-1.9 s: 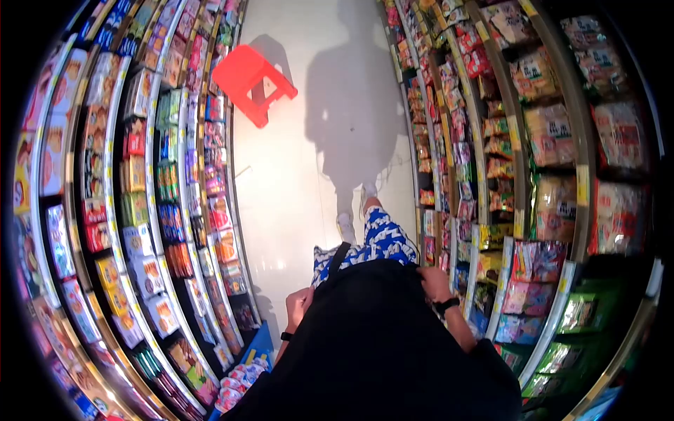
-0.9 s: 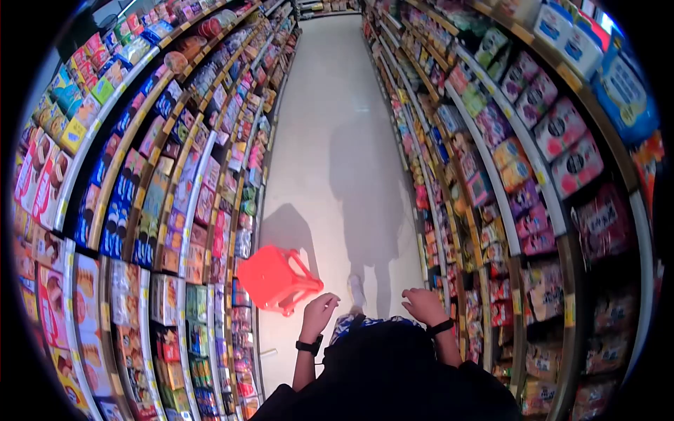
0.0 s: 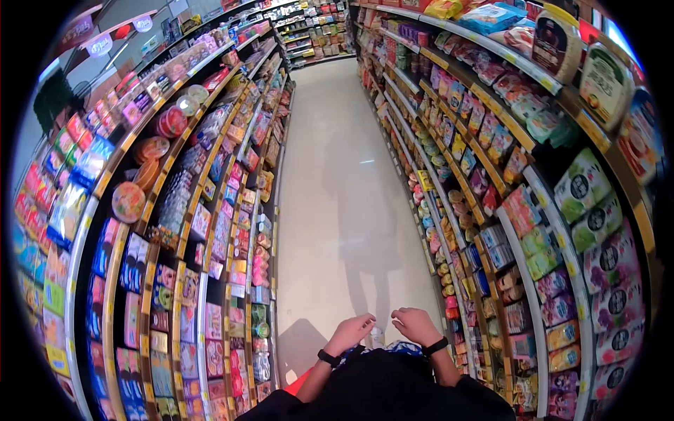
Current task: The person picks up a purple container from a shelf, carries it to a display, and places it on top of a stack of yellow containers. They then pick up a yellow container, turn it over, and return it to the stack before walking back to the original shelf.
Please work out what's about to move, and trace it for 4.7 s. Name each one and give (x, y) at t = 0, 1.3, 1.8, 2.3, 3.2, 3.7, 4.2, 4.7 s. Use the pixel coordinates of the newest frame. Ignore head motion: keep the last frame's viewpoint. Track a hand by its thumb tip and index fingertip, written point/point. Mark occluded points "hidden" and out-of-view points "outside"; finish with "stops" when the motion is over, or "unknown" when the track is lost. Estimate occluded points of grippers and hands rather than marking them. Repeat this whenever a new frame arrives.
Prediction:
pink-purple can with yellow lid: hidden (414, 65) (414, 65) hidden hidden hidden hidden (387, 75)
left hand: (374, 325)/(374, 321) (362, 117)/(363, 119) (350, 104)/(351, 107) (372, 88)/(373, 89) (406, 74)/(409, 74) (404, 72)/(409, 71) (403, 72)/(409, 66) (384, 84)/(395, 86)
right hand: (394, 322)/(396, 319) (372, 120)/(374, 120) (373, 117)/(375, 120) (383, 106)/(382, 113) (413, 71)/(416, 73) (412, 72)/(416, 73) (410, 68)/(415, 67) (386, 76)/(394, 79)

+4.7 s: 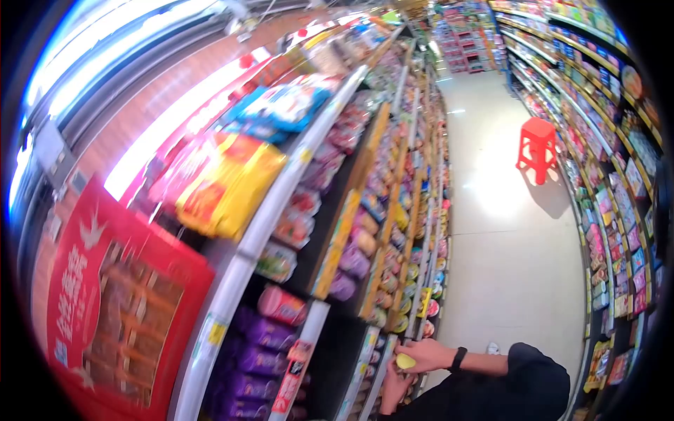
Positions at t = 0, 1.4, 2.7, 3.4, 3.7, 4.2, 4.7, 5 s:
pink-purple can with yellow lid: (405, 362) (538, 140) (489, 85) (480, 63) (474, 52) (476, 54) (474, 46) (465, 40)
left hand: (418, 370)/(399, 358) (538, 155)/(536, 151) (492, 92)/(492, 93) (473, 94)/(474, 99) (470, 79)/(469, 83) (478, 60)/(481, 62) (474, 52)/(476, 54) (466, 46)/(468, 46)
right hand: (404, 373)/(397, 353) (538, 144)/(539, 135) (489, 85)/(490, 85) (480, 65)/(482, 67) (473, 54)/(475, 55) (474, 51)/(474, 51) (473, 43)/(472, 43) (465, 38)/(464, 37)

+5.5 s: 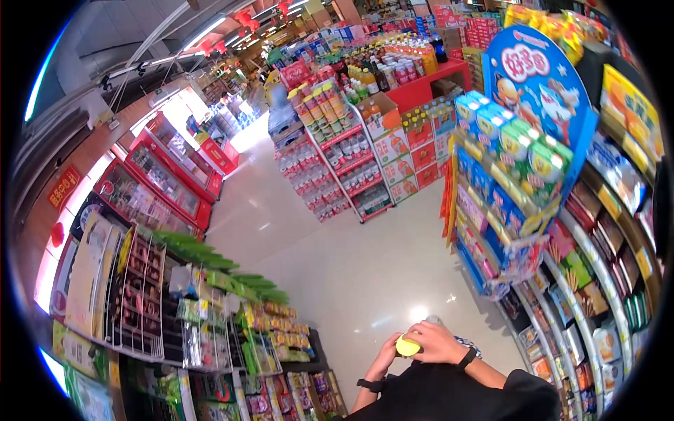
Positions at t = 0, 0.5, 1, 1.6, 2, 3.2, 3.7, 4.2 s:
pink-purple can with yellow lid: (408, 346) (379, 228) (331, 166) (326, 128) (317, 111) (303, 91) stops
left hand: (403, 342)/(409, 335) (382, 243)/(379, 239) (334, 179)/(329, 171) (328, 136)/(319, 133) (320, 120)/(312, 117) (316, 112)/(311, 106) (317, 111)/(316, 108) (326, 129)/(323, 129)
right hand: (411, 355)/(405, 339) (377, 226)/(373, 214) (327, 164)/(324, 153) (326, 124)/(322, 115) (317, 109)/(313, 100) (304, 94)/(302, 87) (310, 93)/(305, 90) (314, 112)/(311, 112)

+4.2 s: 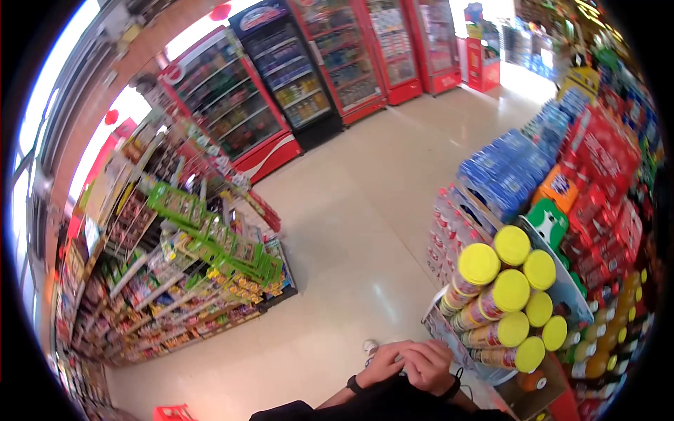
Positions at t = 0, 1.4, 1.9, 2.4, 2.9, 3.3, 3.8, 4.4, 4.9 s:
left hand: (406, 361)/(414, 349) (211, 371)/(212, 368) (180, 368)/(182, 367) (153, 381)/(154, 381) (143, 367)/(144, 366) (133, 359)/(136, 359) (124, 367)/(125, 367) (117, 358)/(119, 359) (117, 363)/(119, 364)
right hand: (409, 357)/(405, 353) (218, 369)/(216, 367) (179, 354)/(177, 353) (148, 374)/(148, 374) (141, 359)/(141, 358) (131, 355)/(131, 354) (120, 363)/(120, 363) (115, 356)/(116, 357) (110, 355)/(111, 355)

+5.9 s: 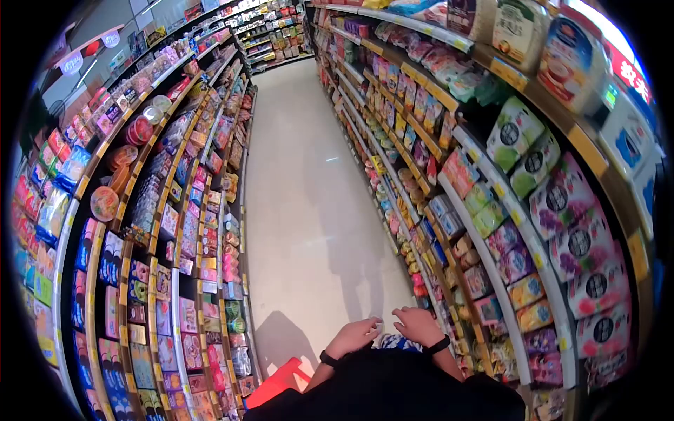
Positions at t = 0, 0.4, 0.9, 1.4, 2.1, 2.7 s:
left hand: (380, 331)/(379, 323) (365, 264)/(365, 258) (325, 173)/(327, 171) (321, 134)/(323, 133) (317, 90)/(321, 91) (319, 79)/(323, 81)
right hand: (394, 325)/(396, 316) (376, 256)/(376, 249) (333, 167)/(334, 163) (352, 105)/(355, 102) (337, 88)/(340, 88) (333, 70)/(336, 69)

